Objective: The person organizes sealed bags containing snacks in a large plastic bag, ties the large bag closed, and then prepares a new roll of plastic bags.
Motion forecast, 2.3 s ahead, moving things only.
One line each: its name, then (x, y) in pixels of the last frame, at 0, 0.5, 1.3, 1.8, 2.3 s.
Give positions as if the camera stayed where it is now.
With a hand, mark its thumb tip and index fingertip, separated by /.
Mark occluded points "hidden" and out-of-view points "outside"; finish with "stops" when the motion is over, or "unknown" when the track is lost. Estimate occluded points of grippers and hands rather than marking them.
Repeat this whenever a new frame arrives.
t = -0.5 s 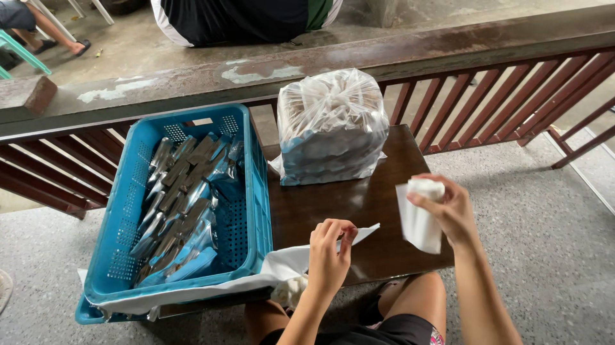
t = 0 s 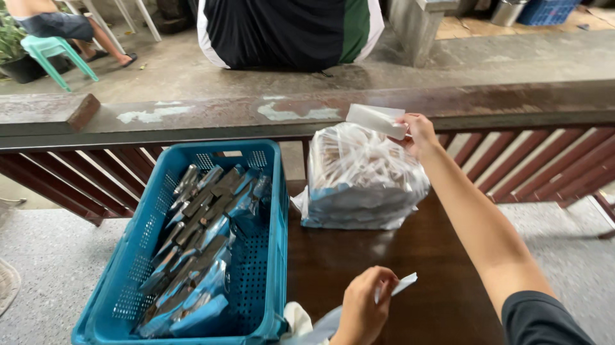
white roll of plastic bags: (377, 121) (345, 107) (349, 113) stops
empty translucent plastic bag: (325, 327) (381, 267) (416, 287) (445, 334) outside
left hand: (393, 281)/(390, 279) (372, 266)/(368, 269) (400, 271)/(401, 270) outside outside/(374, 342)
right hand: (399, 118)/(403, 115) (360, 97)/(368, 101) (412, 323)/(399, 289) (432, 341)/(429, 334) outside

